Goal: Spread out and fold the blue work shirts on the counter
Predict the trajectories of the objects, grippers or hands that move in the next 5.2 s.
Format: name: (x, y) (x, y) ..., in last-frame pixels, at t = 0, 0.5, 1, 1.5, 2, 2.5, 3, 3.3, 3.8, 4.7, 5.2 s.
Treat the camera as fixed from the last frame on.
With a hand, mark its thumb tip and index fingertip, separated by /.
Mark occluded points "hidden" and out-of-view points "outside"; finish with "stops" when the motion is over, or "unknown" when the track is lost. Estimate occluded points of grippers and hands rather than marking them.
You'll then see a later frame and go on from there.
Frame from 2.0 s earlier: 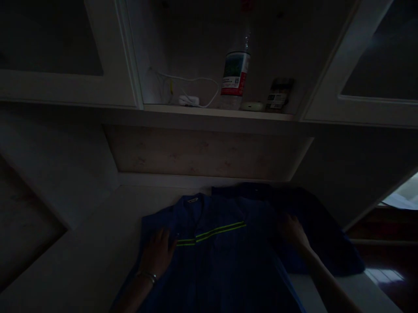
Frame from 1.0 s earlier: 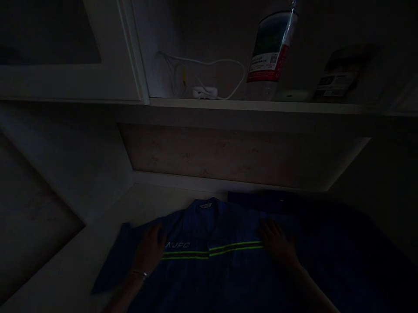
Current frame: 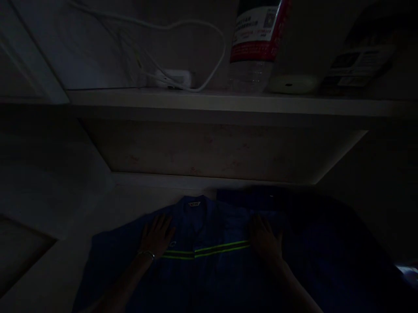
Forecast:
blue short-sleeved work shirt with thin yellow stripes: (199, 274) (193, 265) (188, 255) (179, 285) (179, 285) (170, 300) (169, 302) (167, 304) outside (196, 285) (188, 290)
left hand: (172, 230)/(171, 218) (176, 222)/(176, 211) (177, 213)/(177, 203) (165, 222)/(167, 210) (143, 249)/(144, 235) (116, 243)/(115, 239) (104, 245)/(98, 253) (102, 240)/(107, 238) (135, 227)/(141, 215) (161, 231)/(161, 220) (161, 232)/(162, 222)
right hand: (253, 230)/(250, 221) (218, 203)/(221, 200) (218, 191)/(220, 188) (183, 243)/(191, 227) (177, 286)/(177, 264) stops

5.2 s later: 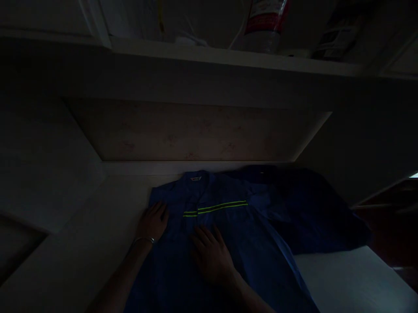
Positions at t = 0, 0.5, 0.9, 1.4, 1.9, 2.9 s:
right hand: (192, 251)/(189, 236) (192, 251)/(189, 236) (193, 251)/(189, 236) (270, 192)/(271, 191) unknown

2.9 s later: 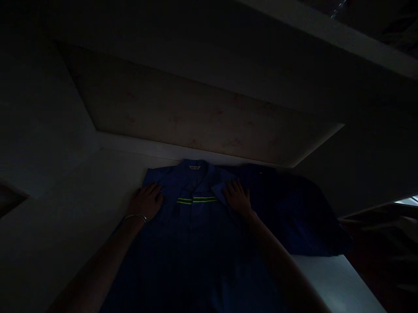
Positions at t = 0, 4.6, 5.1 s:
blue short-sleeved work shirt with thin yellow stripes: (193, 237) (192, 202) (264, 199)
left hand: (162, 194)/(162, 186) (149, 197)/(145, 202) (209, 179)/(203, 177)

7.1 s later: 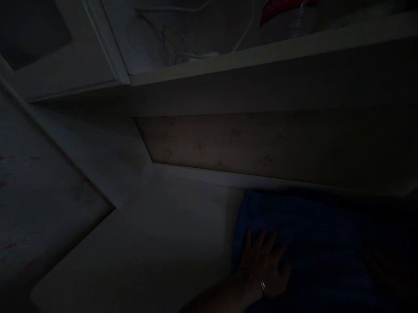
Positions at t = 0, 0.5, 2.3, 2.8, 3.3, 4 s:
blue short-sleeved work shirt with thin yellow stripes: (307, 248) (307, 248) outside (205, 292) (154, 263) (151, 246)
left hand: (294, 270)/(289, 246) (281, 254)/(278, 242) (230, 267)/(236, 268) (159, 225)/(166, 225) (125, 221)/(130, 213) (160, 207)/(161, 198)

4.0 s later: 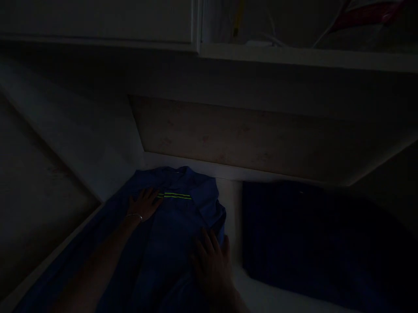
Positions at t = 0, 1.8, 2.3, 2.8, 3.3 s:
blue short-sleeved work shirt with thin yellow stripes: (163, 239) (168, 230) (166, 222) (174, 225) (174, 225)
navy work shirt with wide yellow stripe: (320, 239) (320, 239) (320, 239) (320, 239) (339, 258)
left hand: (161, 199)/(160, 190) (156, 198)/(159, 191) (154, 199)/(158, 191) (161, 203)/(167, 196) (256, 226)/(250, 223)
right hand: (194, 254)/(194, 238) (215, 223)/(210, 219) (243, 207)/(246, 193) (341, 240)/(352, 230) (354, 250)/(343, 248)

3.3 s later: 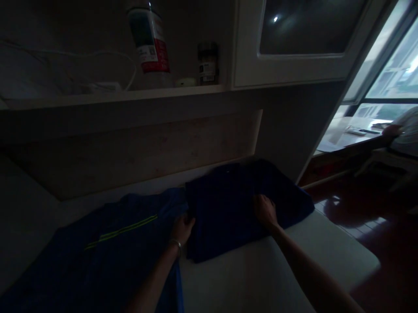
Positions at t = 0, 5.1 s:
navy work shirt with wide yellow stripe: (242, 209) outside
left hand: (194, 218)/(193, 217) outside
right hand: (256, 197)/(254, 199) outside

